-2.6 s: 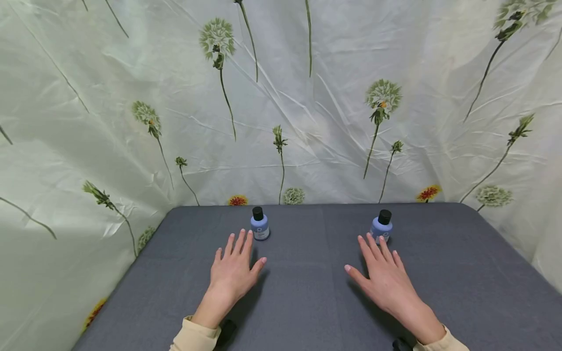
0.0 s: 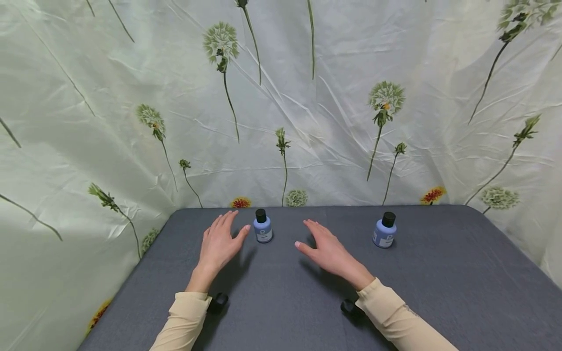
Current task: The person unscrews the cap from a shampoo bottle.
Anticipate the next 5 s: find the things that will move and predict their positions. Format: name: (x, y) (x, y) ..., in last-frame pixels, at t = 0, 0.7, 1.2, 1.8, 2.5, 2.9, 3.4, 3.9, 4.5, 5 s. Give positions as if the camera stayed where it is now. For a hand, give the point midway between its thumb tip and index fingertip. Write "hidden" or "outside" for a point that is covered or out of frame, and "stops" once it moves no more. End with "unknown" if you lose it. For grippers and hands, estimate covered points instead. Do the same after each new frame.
left hand: (239, 220) (242, 220) (241, 218) (248, 213) (257, 212) (258, 212) (258, 213) (258, 214) (259, 213) (263, 214)
right hand: (297, 234) (290, 228) (286, 227) (276, 225) (269, 225) (264, 225) (258, 227) (257, 227) (258, 226) (262, 227)

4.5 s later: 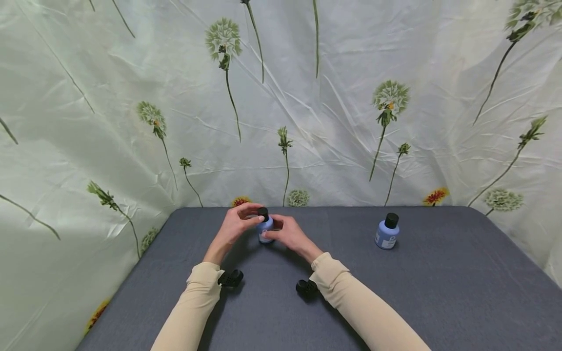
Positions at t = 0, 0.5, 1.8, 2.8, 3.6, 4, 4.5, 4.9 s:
small blue shampoo bottle: (266, 229) (270, 230) (291, 230) (307, 237) (315, 245) (316, 251) (319, 257) (320, 262)
black bottle cap: (263, 214) (267, 215) (288, 215) (305, 221) (314, 228) (314, 233) (318, 239) (319, 243)
left hand: (261, 213) (265, 214) (286, 214) (305, 220) (313, 228) (314, 233) (318, 239) (318, 243)
right hand: (259, 226) (263, 227) (284, 227) (302, 233) (309, 241) (310, 246) (313, 251) (314, 255)

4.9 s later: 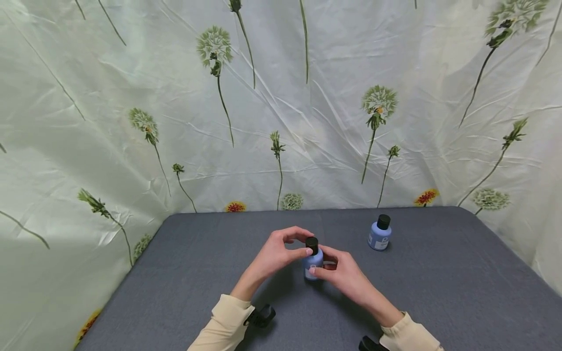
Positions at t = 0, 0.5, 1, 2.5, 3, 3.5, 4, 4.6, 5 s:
black bottle cap: (312, 245) (312, 249) (312, 246) (310, 246) (306, 252) stops
left hand: (311, 245) (312, 250) (311, 247) (313, 248) (312, 250) (308, 253) stops

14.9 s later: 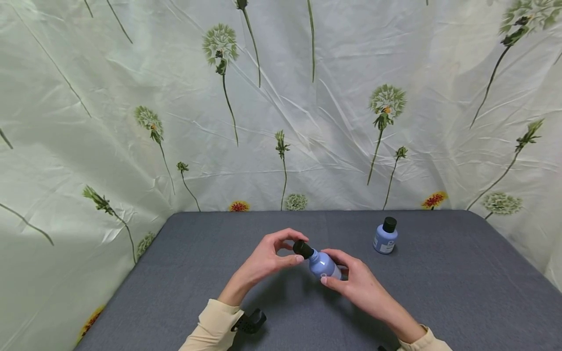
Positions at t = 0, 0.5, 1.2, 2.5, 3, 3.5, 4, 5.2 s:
small blue shampoo bottle: (324, 267) (324, 266) (324, 265) (327, 263) (328, 263) (329, 262) (323, 259) (302, 243)
black bottle cap: (303, 250) (299, 249) (299, 250) (296, 252) (297, 254) (293, 255) (287, 251) (264, 241)
left hand: (305, 250) (302, 250) (302, 251) (300, 257) (299, 258) (296, 259) (289, 252) (264, 243)
right hand: (317, 266) (319, 266) (319, 264) (322, 262) (323, 261) (325, 260) (319, 257) (299, 241)

